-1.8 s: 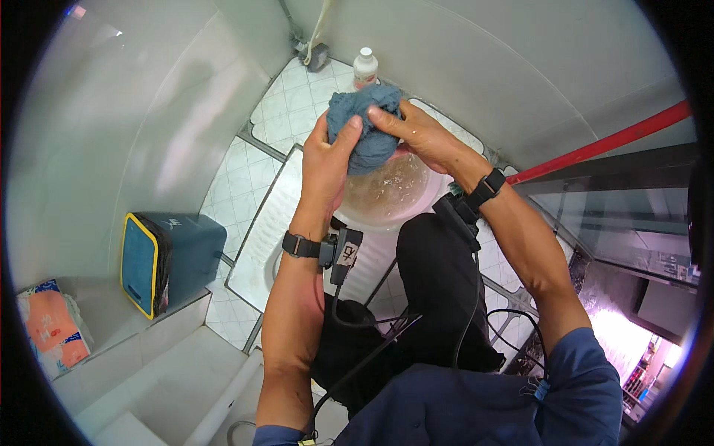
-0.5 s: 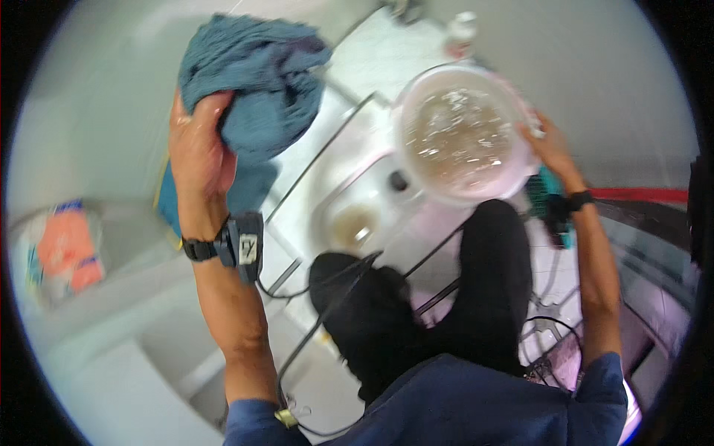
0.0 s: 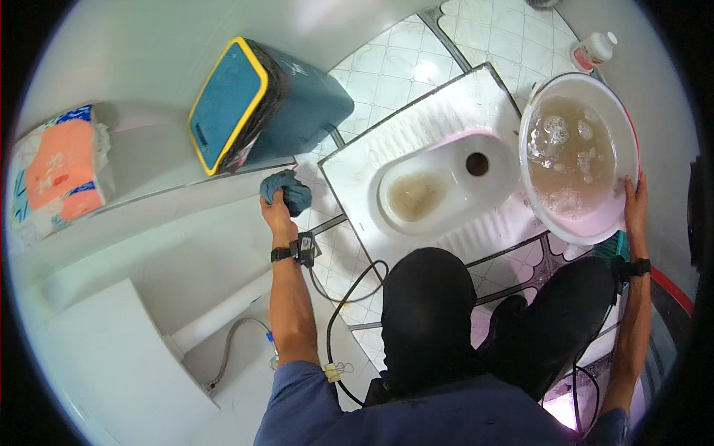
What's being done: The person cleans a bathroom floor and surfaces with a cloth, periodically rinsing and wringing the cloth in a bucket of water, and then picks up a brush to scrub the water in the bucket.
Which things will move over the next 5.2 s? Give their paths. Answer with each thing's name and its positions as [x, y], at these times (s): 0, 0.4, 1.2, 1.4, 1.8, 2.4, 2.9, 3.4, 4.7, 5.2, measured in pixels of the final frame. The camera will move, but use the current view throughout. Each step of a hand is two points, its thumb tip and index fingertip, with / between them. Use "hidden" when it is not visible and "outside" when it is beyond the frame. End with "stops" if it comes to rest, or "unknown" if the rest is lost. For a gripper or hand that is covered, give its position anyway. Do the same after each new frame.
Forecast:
blue cleaning cloth: [287, 192] [305, 164] [414, 110] [454, 129] [320, 181] [431, 138] [420, 132] [364, 64] [462, 66] [456, 125]
white plastic bucket with red-edged rim: [580, 158] [583, 166] [582, 166] [584, 162] [580, 159] [579, 163] [566, 160] [569, 163] [570, 173] [567, 161]
left hand: [281, 187]/[273, 180] [328, 163]/[299, 162] [428, 138]/[424, 114] [450, 152]/[450, 130] [331, 198]/[316, 185] [414, 157]/[415, 135] [413, 153]/[412, 134] [365, 77]/[345, 60] [457, 79]/[459, 65] [446, 138]/[450, 124]
right hand: [624, 176]/[629, 166] [632, 184]/[636, 173] [629, 182]/[633, 171] [628, 181]/[632, 171] [629, 179]/[633, 171] [626, 180]/[630, 171] [622, 180]/[627, 169] [624, 182]/[628, 171] [628, 190]/[631, 178] [626, 182]/[630, 169]

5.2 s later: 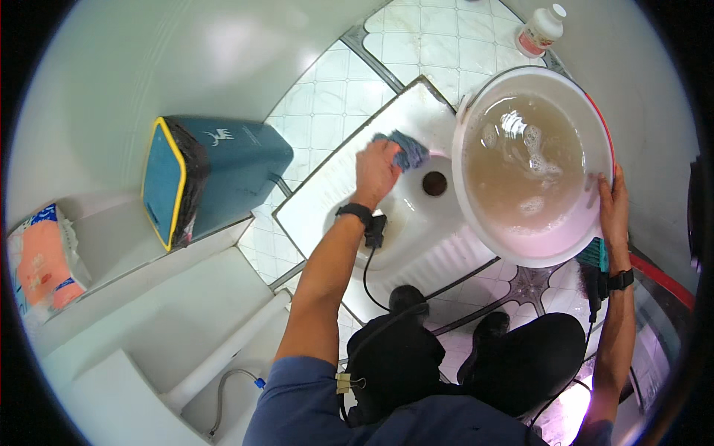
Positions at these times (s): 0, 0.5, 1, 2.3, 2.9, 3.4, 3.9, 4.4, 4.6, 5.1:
blue cleaning cloth: [405, 151] [313, 190] [347, 176] [349, 168] [338, 168] [341, 197] [327, 193] [333, 194] [328, 192] [345, 173]
left hand: [396, 167]/[397, 152] [316, 197]/[301, 185] [349, 178]/[345, 164] [358, 177]/[346, 168] [340, 169]/[330, 162] [339, 200]/[328, 192] [334, 189]/[321, 187] [340, 194]/[323, 189] [333, 184]/[318, 182] [350, 164]/[337, 168]

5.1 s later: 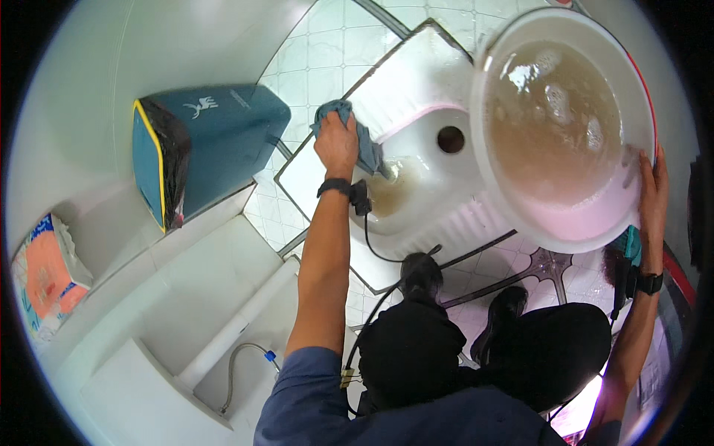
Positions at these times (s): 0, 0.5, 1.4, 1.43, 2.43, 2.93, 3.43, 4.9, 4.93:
blue cleaning cloth: [348, 130] [355, 135] [346, 129] [356, 120] [371, 123] [384, 86] [360, 125] [359, 60] [362, 59]
white plastic bucket with red-edged rim: [563, 129] [574, 136] [571, 134] [573, 134] [578, 137] [591, 132] [571, 136] stops
left hand: [354, 120]/[340, 125] [357, 130]/[344, 131] [367, 128]/[354, 126] [376, 118]/[362, 115] [373, 136]/[361, 131] [413, 99]/[402, 92] [364, 113]/[352, 115] [366, 69]/[333, 43] [370, 64]/[338, 40]

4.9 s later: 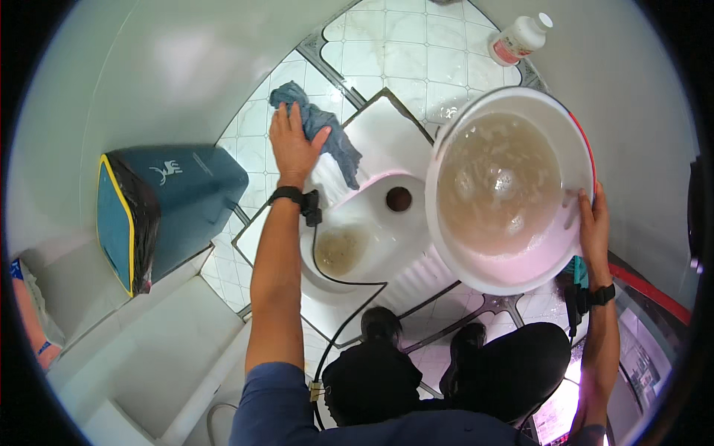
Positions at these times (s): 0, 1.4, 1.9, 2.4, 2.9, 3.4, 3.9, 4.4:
blue cleaning cloth: [317, 125] [348, 168] [313, 177] [322, 188] [328, 196] [316, 191] [326, 182] [350, 186]
white plastic bucket with red-edged rim: [511, 191] [511, 179] [509, 177] [501, 178] [500, 183] stops
left hand: [324, 130]/[295, 105] [353, 199]/[352, 177] [310, 185]/[296, 175] [322, 198]/[304, 189] [326, 195]/[305, 184] [316, 189]/[296, 186] [327, 184]/[307, 178] [353, 191]/[334, 179]

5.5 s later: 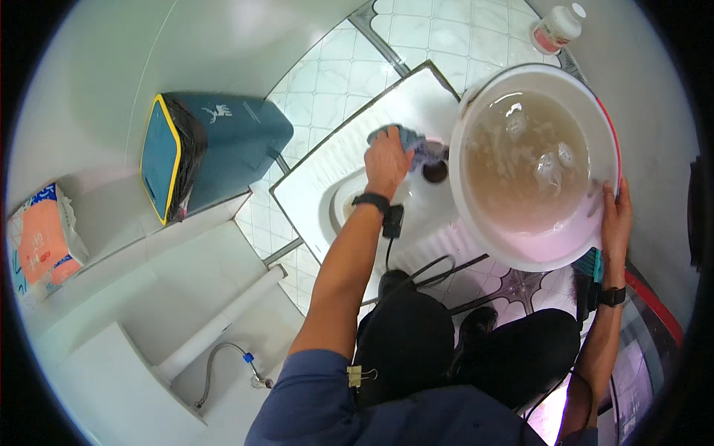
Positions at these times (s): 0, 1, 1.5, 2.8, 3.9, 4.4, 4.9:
blue cleaning cloth: [407, 144] [374, 141] [371, 153] [361, 187] [385, 143] [429, 118] [380, 154]
white plastic bucket with red-edged rim: [535, 167] [538, 171] [538, 172] [562, 180] [566, 165] [560, 165] [551, 161]
left hand: [408, 144]/[392, 130] [379, 147]/[359, 135] [372, 151]/[353, 144] [351, 193]/[336, 183] [375, 152]/[361, 141] [411, 133]/[400, 119] [378, 165]/[372, 148]
right hand: [610, 184]/[611, 172] [609, 185]/[611, 172] [610, 187]/[614, 175] [624, 187]/[626, 177] [625, 176]/[626, 165] [619, 173]/[619, 160] [616, 168]/[617, 158]

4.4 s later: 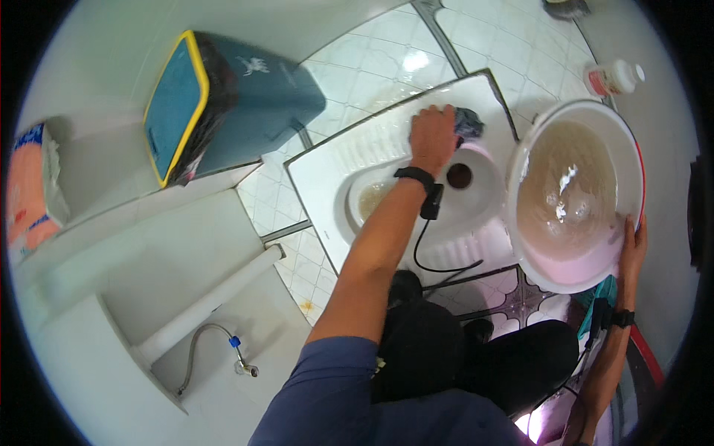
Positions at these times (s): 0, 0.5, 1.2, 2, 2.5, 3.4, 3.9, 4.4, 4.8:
blue cleaning cloth: [464, 124] [407, 150] [399, 100] [338, 175] [381, 261] [498, 223] [468, 257] [470, 132] [495, 111]
white plastic bucket with red-edged rim: [577, 195] [569, 190] [569, 194] [553, 179] [569, 180] [574, 216] [571, 220] [578, 220] [580, 224]
left hand: [442, 134]/[435, 118] [402, 160]/[400, 142] [399, 93]/[393, 68] [333, 183]/[336, 158] [374, 273]/[370, 252] [497, 228]/[514, 210] [467, 274]/[481, 268] [467, 137]/[468, 112] [486, 123]/[487, 102]
right hand: [629, 215]/[630, 203] [627, 210]/[628, 201] [626, 213]/[627, 203] [623, 202]/[620, 195] [627, 201]/[623, 194] [625, 252]/[623, 245] stops

